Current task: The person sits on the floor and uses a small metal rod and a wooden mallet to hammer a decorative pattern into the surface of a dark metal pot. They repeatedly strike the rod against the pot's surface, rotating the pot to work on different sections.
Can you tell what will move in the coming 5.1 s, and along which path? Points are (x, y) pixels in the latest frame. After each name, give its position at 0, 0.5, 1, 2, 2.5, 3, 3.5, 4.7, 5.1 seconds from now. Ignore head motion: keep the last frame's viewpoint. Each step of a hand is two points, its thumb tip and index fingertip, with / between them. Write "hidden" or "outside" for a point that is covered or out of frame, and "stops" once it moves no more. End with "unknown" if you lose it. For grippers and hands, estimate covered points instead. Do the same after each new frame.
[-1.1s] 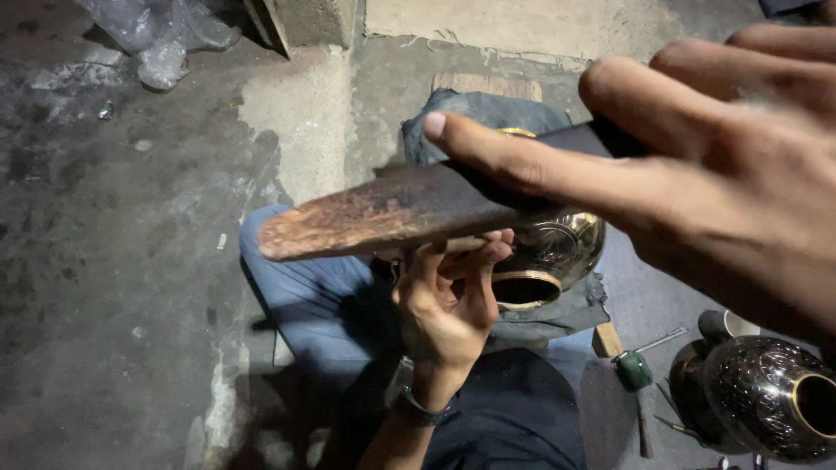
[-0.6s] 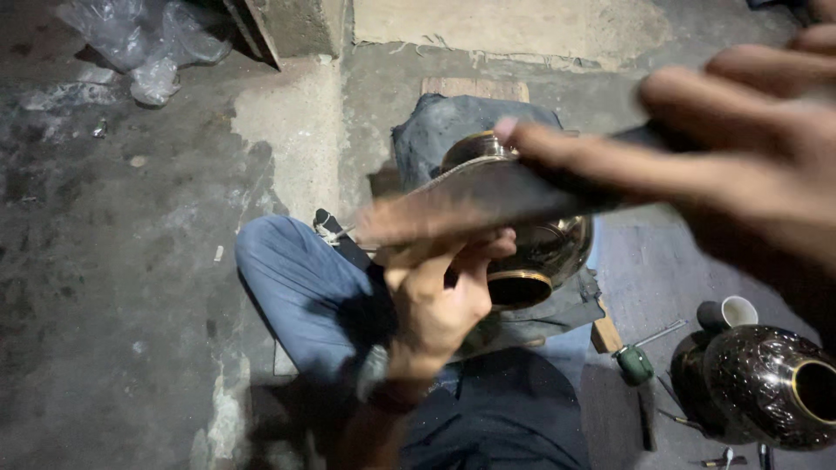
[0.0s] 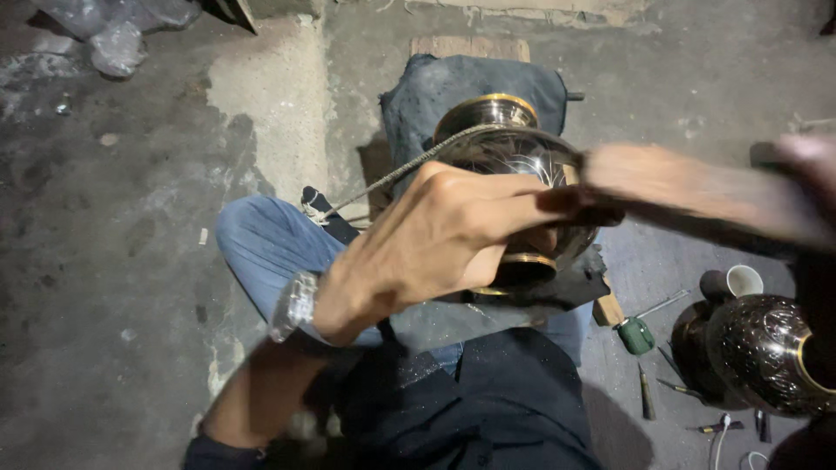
flat wooden mallet: (725, 202) (789, 278) (740, 243) (621, 120) (495, 200) (482, 185) (518, 138) (752, 217) (776, 250)
small metal rod: (577, 209) (595, 227) (573, 229) (485, 216) hidden hidden hidden (611, 246) (612, 250)
left hand: (556, 257)/(574, 217) (572, 242)/(615, 220) (537, 228)/(615, 210) (498, 216)/(504, 201) (486, 236)/(494, 217) (483, 242)/(461, 226) (508, 216)/(512, 207) (530, 231)/(645, 219) (529, 236)/(646, 224)
right hand: (753, 226)/(752, 172) (747, 270)/(750, 266) (735, 268)/(744, 205) (671, 173)/(678, 78) (640, 151)/(550, 121) (577, 135)/(474, 76) (648, 128)/(612, 69) (694, 245)/(710, 239) (696, 236)/(718, 206)

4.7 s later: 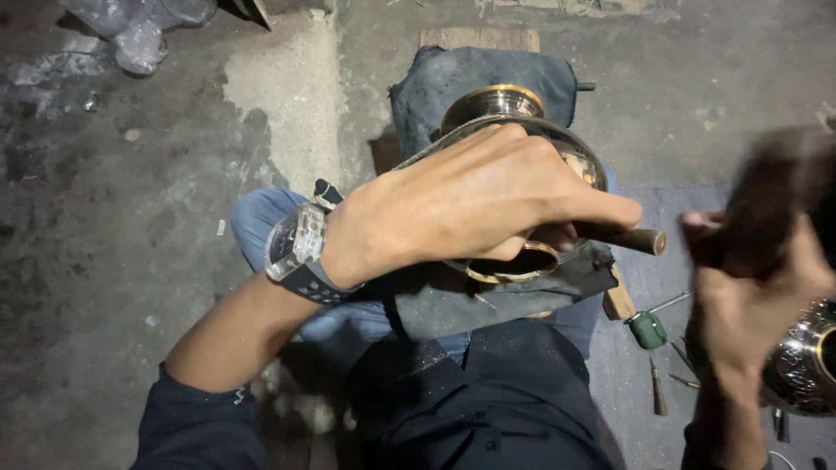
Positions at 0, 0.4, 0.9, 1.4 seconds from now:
flat wooden mallet: (764, 209) (783, 241) (777, 155) (813, 147)
small metal rod: (614, 236) (615, 240) (555, 164) (612, 175)
left hand: (534, 222)/(647, 210) (534, 227)/(648, 214) (546, 192)/(587, 158) (575, 203)/(621, 166)
right hand: (704, 237)/(721, 231) (703, 227)/(725, 197) (693, 232)/(711, 185) (721, 202)/(744, 162)

